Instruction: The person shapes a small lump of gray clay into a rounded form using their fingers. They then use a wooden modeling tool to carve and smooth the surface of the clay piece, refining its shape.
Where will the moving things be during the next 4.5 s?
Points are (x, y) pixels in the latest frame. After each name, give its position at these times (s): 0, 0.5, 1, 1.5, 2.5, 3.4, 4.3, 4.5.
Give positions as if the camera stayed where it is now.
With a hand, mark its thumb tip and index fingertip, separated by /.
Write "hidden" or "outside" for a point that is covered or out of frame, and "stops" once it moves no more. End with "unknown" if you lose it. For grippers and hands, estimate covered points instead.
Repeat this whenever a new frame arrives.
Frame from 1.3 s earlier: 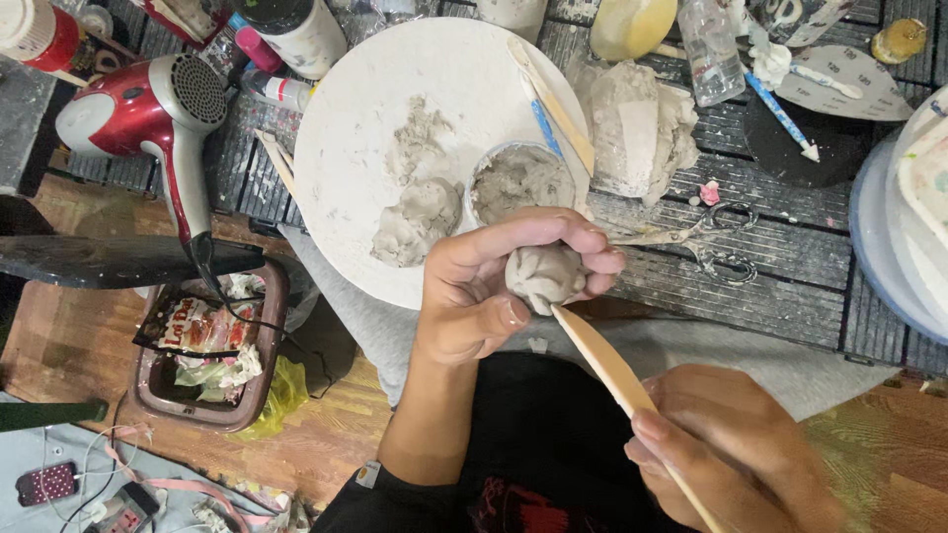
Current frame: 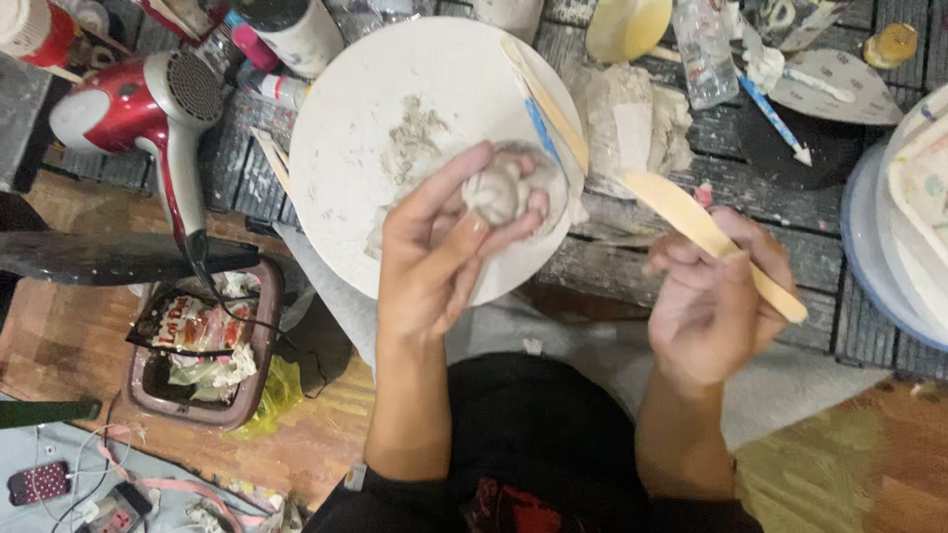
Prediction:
small gray clay figure: (496, 194) (543, 292) (491, 254) (472, 275) (484, 283) (495, 226) (471, 262) (473, 265)
wooden knife-shaped modeling tool: (714, 243) (753, 226) (782, 224) (667, 321) (661, 315) (694, 287) (641, 306) (636, 306)
left hand: (483, 213)/(486, 146) (583, 333)/(603, 319) (551, 304)/(573, 239) (469, 326)/(444, 248) (481, 334)/(457, 261) (494, 271)/(469, 191) (469, 321)/(442, 240) (472, 328)/(445, 248)
right hand: (741, 267)/(732, 235) (781, 266)/(768, 222) (817, 261)/(788, 241) (700, 341)/(684, 312) (689, 333)/(679, 306) (728, 311)/(718, 278) (668, 324)/(655, 296) (664, 324)/(653, 298)

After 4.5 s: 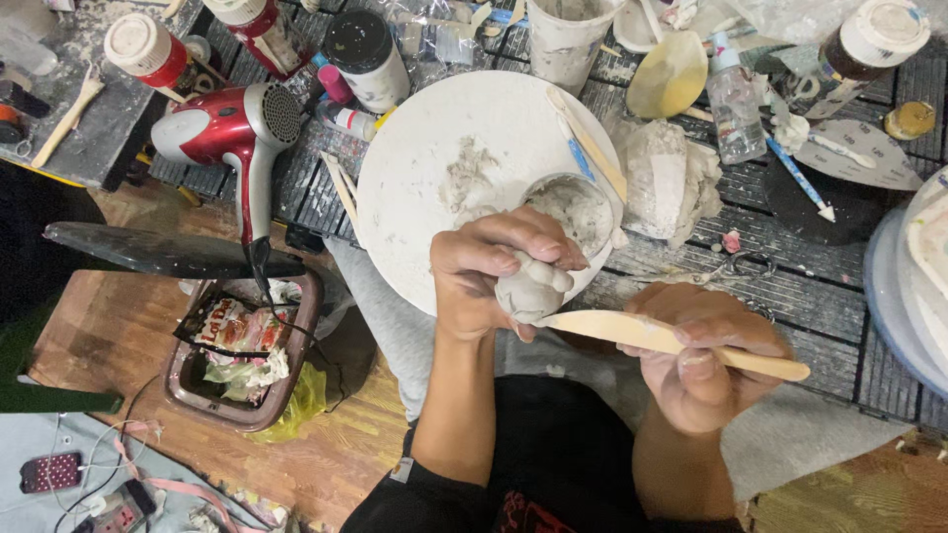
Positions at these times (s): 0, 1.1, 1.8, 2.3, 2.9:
small gray clay figure: (532, 289) (543, 305) (540, 313) (535, 295) (559, 296)
wooden knife-shaped modeling tool: (673, 339) (697, 368) (710, 375) (706, 367) (681, 349)
left hand: (523, 345)/(511, 271) (530, 355)/(526, 283) (522, 354)/(521, 288) (515, 340)/(517, 265) (538, 353)/(544, 275)
right hand: (698, 357)/(689, 332) (721, 391)/(710, 362) (737, 394)/(726, 371) (736, 387)/(726, 362) (716, 374)/(703, 348)

